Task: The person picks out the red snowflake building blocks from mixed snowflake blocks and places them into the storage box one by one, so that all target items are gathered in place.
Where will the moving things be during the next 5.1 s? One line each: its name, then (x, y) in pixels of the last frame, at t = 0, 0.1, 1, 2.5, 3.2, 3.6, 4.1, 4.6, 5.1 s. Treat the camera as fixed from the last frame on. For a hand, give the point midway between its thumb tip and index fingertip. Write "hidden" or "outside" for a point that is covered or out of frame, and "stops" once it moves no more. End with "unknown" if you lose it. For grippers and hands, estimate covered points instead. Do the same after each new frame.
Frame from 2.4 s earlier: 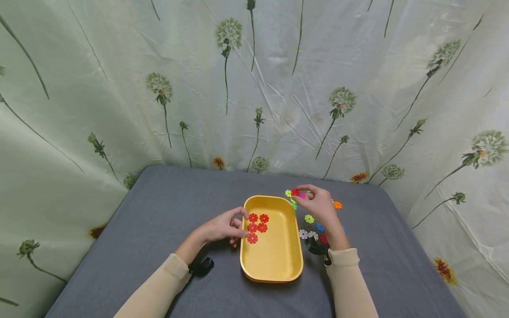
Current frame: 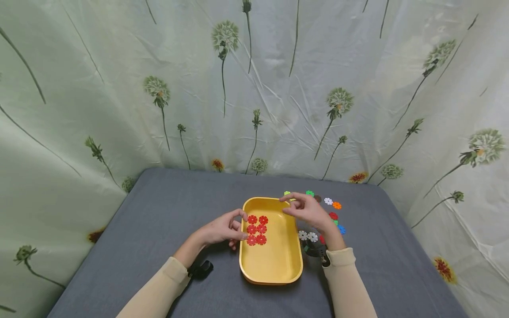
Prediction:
red snowflake block: hidden hidden (295, 231) (299, 208) (277, 214) (265, 223) (258, 233) (256, 245) (251, 251)
right hand: (279, 208) (290, 201) (293, 232) (298, 213) (276, 219) (264, 227) (257, 238) (256, 249) (254, 250)

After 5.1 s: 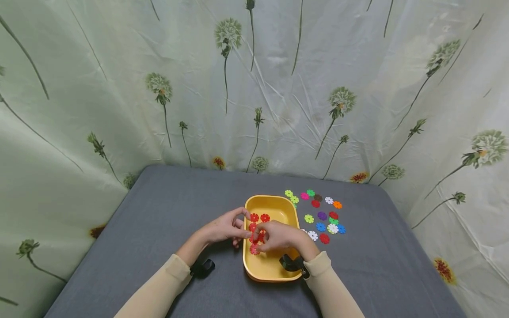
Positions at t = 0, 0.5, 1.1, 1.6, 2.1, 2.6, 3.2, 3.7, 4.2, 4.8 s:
red snowflake block: (316, 203) (316, 203) (316, 203) (316, 203) (315, 202) (316, 198) (299, 189) (272, 212) (264, 231) (252, 252)
right hand: (255, 248) (259, 233) (311, 197) (319, 200) (316, 205) (316, 201) (297, 193) (272, 216) (263, 234) (255, 253)

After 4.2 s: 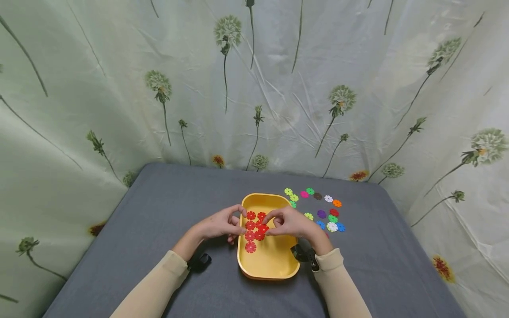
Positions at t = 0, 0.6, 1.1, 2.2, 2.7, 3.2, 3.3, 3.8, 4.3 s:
red snowflake block: (263, 230) (252, 250) (262, 245) stops
right hand: (263, 232) (254, 252) (261, 248) (315, 207) (326, 226) (324, 238) stops

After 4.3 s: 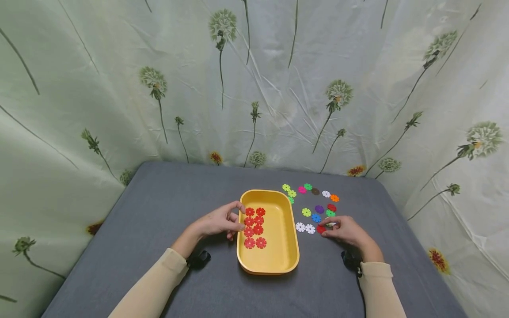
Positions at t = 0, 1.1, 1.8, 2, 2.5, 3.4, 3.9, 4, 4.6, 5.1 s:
red snowflake block: (321, 229) (308, 217) (273, 230) (268, 234) (256, 243) (256, 253) (252, 257) stops
right hand: (319, 233) (306, 221) (271, 236) (266, 239) (254, 248) (252, 254) (271, 228) (283, 217) (337, 198) (333, 208)

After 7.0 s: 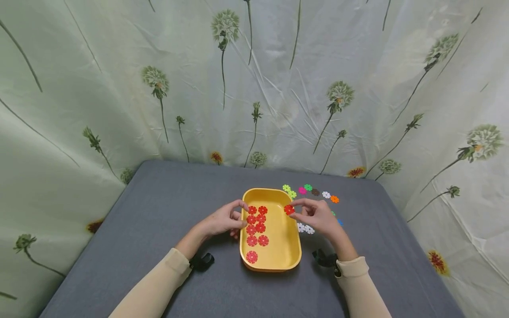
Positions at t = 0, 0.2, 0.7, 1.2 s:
red snowflake block: (289, 209) (279, 220) (264, 239) (264, 253)
right hand: (288, 214) (278, 225) (262, 244) (262, 255)

